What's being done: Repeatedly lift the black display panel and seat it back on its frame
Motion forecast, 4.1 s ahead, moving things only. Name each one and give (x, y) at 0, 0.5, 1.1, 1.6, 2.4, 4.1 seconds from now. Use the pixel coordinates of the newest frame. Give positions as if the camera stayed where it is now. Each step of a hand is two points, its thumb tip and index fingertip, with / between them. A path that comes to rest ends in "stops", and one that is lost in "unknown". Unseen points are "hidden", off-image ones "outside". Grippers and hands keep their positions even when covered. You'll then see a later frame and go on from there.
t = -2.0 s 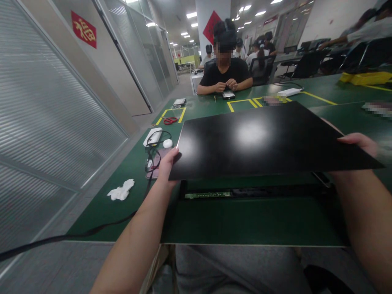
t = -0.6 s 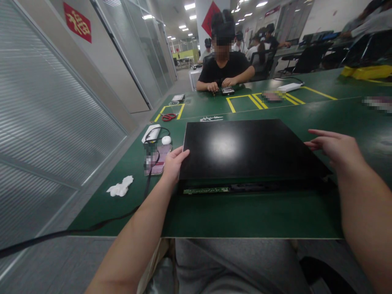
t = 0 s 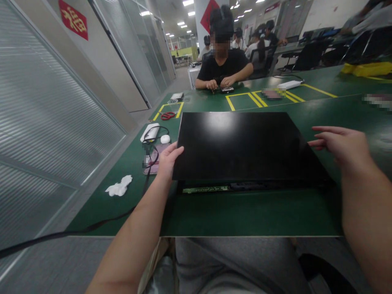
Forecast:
black display panel: (244, 145) (244, 146) (243, 147) (242, 149) stops
left hand: (185, 148)/(184, 143) (190, 150)/(188, 144) (191, 151)/(188, 146) (192, 152)/(190, 148) (192, 153)/(189, 151) (194, 154)/(189, 147)
right hand: (318, 140)/(311, 131) (311, 141)/(306, 133) (308, 140)/(303, 135) unknown

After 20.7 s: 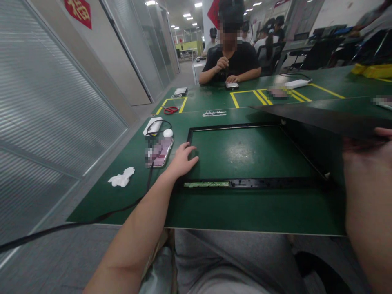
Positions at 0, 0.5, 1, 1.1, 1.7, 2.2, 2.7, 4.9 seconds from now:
black display panel: (334, 120) (303, 125) (266, 132) (263, 132) (254, 141) (246, 143) (245, 144) (247, 146)
left hand: (197, 158)/(196, 150) (176, 134)/(180, 134) (182, 139)/(185, 126) (184, 139)/(185, 124) (189, 144)/(189, 129) (190, 147)/(186, 132) (194, 150)/(186, 136) (196, 152)/(194, 139)

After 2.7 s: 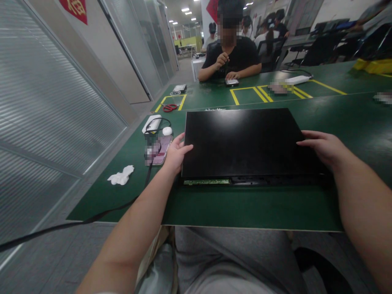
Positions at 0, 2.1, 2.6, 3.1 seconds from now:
left hand: (194, 147)/(186, 133) (195, 150)/(193, 136) (195, 149)/(195, 137) (195, 152)/(191, 144)

